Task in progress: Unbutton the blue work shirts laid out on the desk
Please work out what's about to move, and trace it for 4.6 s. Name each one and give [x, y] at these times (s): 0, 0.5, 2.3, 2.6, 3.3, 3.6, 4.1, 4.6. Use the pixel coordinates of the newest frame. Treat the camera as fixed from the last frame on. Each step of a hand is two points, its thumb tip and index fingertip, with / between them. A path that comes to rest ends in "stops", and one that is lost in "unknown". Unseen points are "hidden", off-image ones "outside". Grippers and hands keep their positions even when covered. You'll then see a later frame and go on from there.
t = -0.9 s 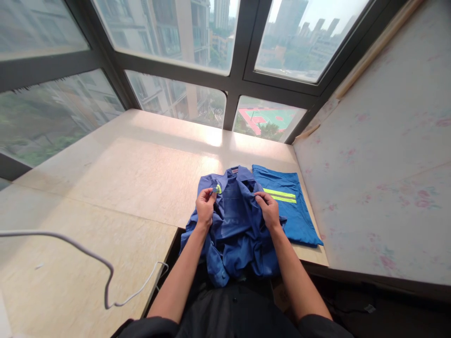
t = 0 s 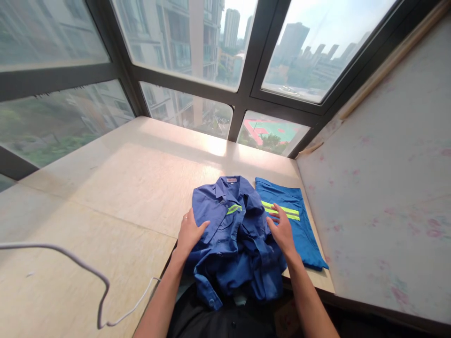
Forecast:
purplish-blue work shirt with reflective stripes: [234, 235] [226, 231] hidden [137, 200] [133, 200] stops
bright blue work shirt with reflective stripes: [290, 219] [290, 219] [290, 219] [290, 219] [290, 219] [285, 218] [298, 221] [261, 211]
left hand: [206, 220]/[194, 208] [165, 194]/[164, 199] unknown
right hand: [266, 216]/[270, 204] [280, 202]/[281, 202] [243, 215]/[243, 211] [250, 222]/[249, 218] [294, 230]/[293, 226] [310, 248]/[311, 241] [326, 233]/[321, 229] [294, 244]/[297, 237]

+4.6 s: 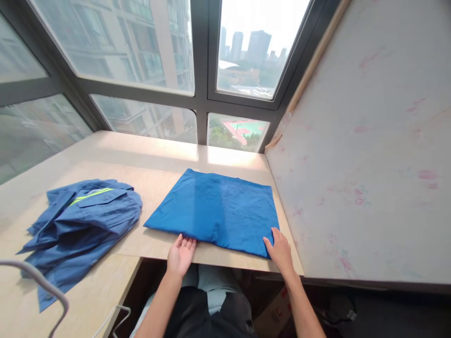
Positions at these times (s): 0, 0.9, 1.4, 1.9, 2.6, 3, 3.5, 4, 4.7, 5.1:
bright blue work shirt with reflective stripes: [220, 211] [215, 212] [216, 192] [218, 205] [220, 209] stops
left hand: [185, 236]/[184, 234] [218, 257]/[220, 239] [225, 235]/[225, 218] unknown
right hand: [265, 237]/[268, 229] [233, 186]/[234, 178] [239, 163]/[237, 162] [227, 253]/[221, 248] [222, 248]/[222, 235] [220, 252]/[221, 242] [223, 246]/[222, 247] [219, 250]/[215, 250] [238, 239]/[236, 240] [251, 235]/[250, 235]

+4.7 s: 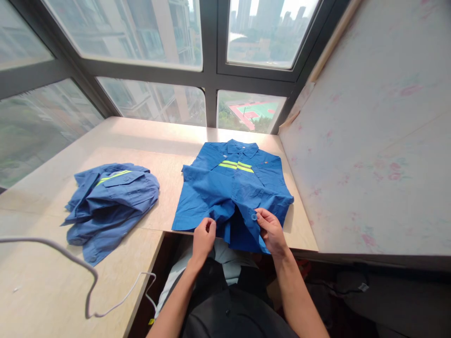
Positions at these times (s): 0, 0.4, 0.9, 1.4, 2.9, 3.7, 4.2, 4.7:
bright blue work shirt with reflective stripes: [235, 191] [235, 191] [235, 191] [237, 194] [239, 199] [234, 197] [233, 200] [231, 201]
left hand: [213, 223]/[215, 228] [232, 213]/[226, 202] [233, 203]/[237, 199] [234, 207]/[241, 204] [232, 202]/[236, 203] [231, 205]/[233, 201] [232, 204]/[237, 205] [227, 207]/[234, 206]
right hand: [256, 215]/[254, 216] [267, 212]/[266, 213] [252, 213]/[248, 205] [246, 209]/[242, 210] [247, 208]/[244, 211] [244, 207]/[234, 203] [239, 202]/[236, 201] [238, 204]/[234, 207]

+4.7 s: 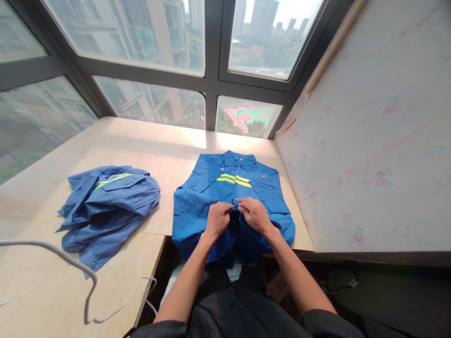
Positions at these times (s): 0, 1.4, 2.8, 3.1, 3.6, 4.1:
left hand: [229, 209]/[236, 208] [230, 208]/[235, 207] [210, 201]/[214, 205] [234, 208]/[231, 200] [235, 207]/[240, 205] [240, 209]/[245, 207]
right hand: [240, 207]/[236, 210] [237, 208]/[236, 209] [258, 200]/[256, 200] [253, 199]/[252, 198] [253, 207]/[242, 204] [247, 207]/[244, 208]

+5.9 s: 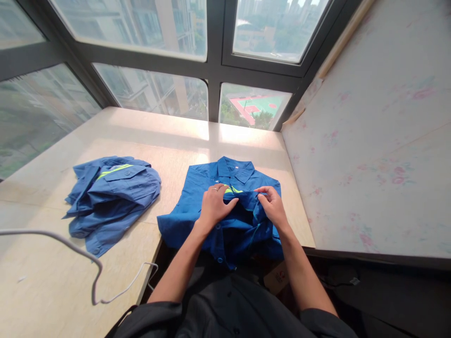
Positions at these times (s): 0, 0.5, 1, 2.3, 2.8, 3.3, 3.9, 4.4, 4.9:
bright blue work shirt with reflective stripes: [230, 209] [231, 209] [231, 210] [226, 213] [227, 215] [230, 219] [233, 216] [232, 217] [154, 183]
left hand: [235, 198]/[230, 189] [233, 200]/[235, 195] [231, 199]/[235, 193] [233, 189]/[232, 177] [233, 189]/[236, 191] [234, 194]/[241, 197] [212, 192]/[204, 184] [195, 201]/[198, 198] [1, 92]/outside
right hand: [260, 194]/[256, 191] [239, 203]/[231, 198] [239, 199]/[235, 198] [256, 197]/[256, 197] [248, 196]/[239, 189] [244, 193]/[240, 192] [277, 182]/[276, 182] [252, 216]/[253, 197] [238, 195]/[239, 183]

